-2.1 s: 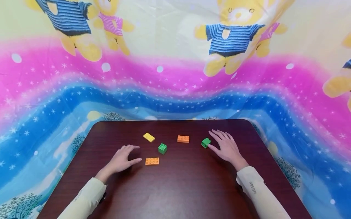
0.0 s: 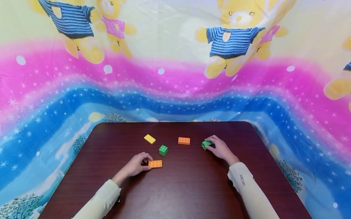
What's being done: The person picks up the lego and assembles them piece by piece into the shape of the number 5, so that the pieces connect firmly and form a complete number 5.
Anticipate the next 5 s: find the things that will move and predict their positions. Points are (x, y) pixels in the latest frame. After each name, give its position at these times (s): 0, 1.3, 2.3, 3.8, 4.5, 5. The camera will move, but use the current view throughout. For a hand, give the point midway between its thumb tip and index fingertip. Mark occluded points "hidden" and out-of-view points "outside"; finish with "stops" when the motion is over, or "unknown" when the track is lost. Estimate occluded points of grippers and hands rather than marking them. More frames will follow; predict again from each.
flat orange lego plate: (155, 164) (171, 173) stops
green square lego brick: (206, 145) (206, 145) (206, 144) (199, 152) (192, 158) (184, 165)
left hand: (153, 166) (168, 174) stops
right hand: (207, 144) (207, 144) (208, 145) (201, 152) (192, 159) (184, 166)

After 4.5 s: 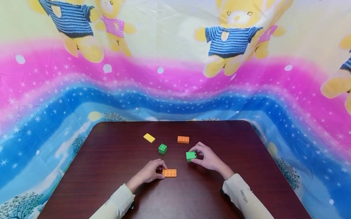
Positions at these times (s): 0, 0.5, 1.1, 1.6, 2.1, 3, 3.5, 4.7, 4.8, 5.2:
green square lego brick: (191, 156) (184, 163) (178, 168) (176, 168) (175, 168) stops
right hand: (192, 157) (184, 165) (177, 170) (175, 170) (173, 170) (171, 171) stops

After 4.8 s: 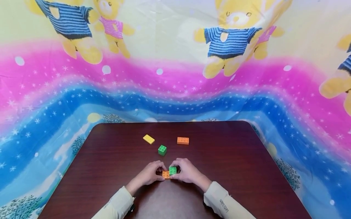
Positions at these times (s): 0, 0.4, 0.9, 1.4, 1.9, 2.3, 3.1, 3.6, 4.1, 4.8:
right hand: (171, 174) (171, 174) (171, 173) (180, 152) (188, 137) (190, 137) (189, 142) (189, 143) (189, 143) (187, 147)

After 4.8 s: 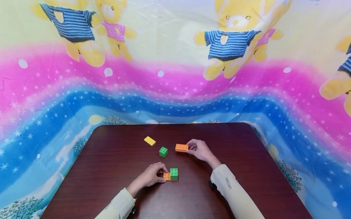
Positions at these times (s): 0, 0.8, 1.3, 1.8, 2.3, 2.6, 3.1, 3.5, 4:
orange rectangular lego brick: (182, 148) (180, 155) (179, 159) (177, 164) (171, 168) stops
right hand: (188, 149) (187, 156) (186, 160) (183, 164) (179, 169) (177, 170) stops

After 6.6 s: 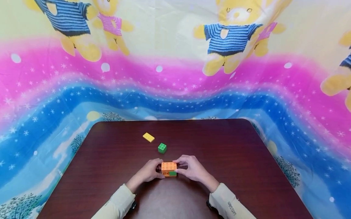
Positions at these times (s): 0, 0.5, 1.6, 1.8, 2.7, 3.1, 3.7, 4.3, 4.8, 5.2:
left hand: (166, 174) (166, 174) (166, 175) (166, 175) (161, 152) (162, 147) stops

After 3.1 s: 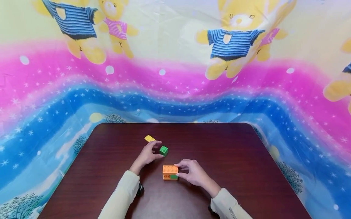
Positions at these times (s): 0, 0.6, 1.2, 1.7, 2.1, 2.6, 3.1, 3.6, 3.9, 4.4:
green square lego brick: (163, 151) (165, 151) (165, 151) (165, 150) (164, 151) (162, 152) (161, 160) (163, 164) (164, 166) (166, 165)
left hand: (164, 149) (165, 152) (165, 151) (165, 150) (165, 151) (163, 153) (161, 160) (164, 165) (165, 166) (167, 166)

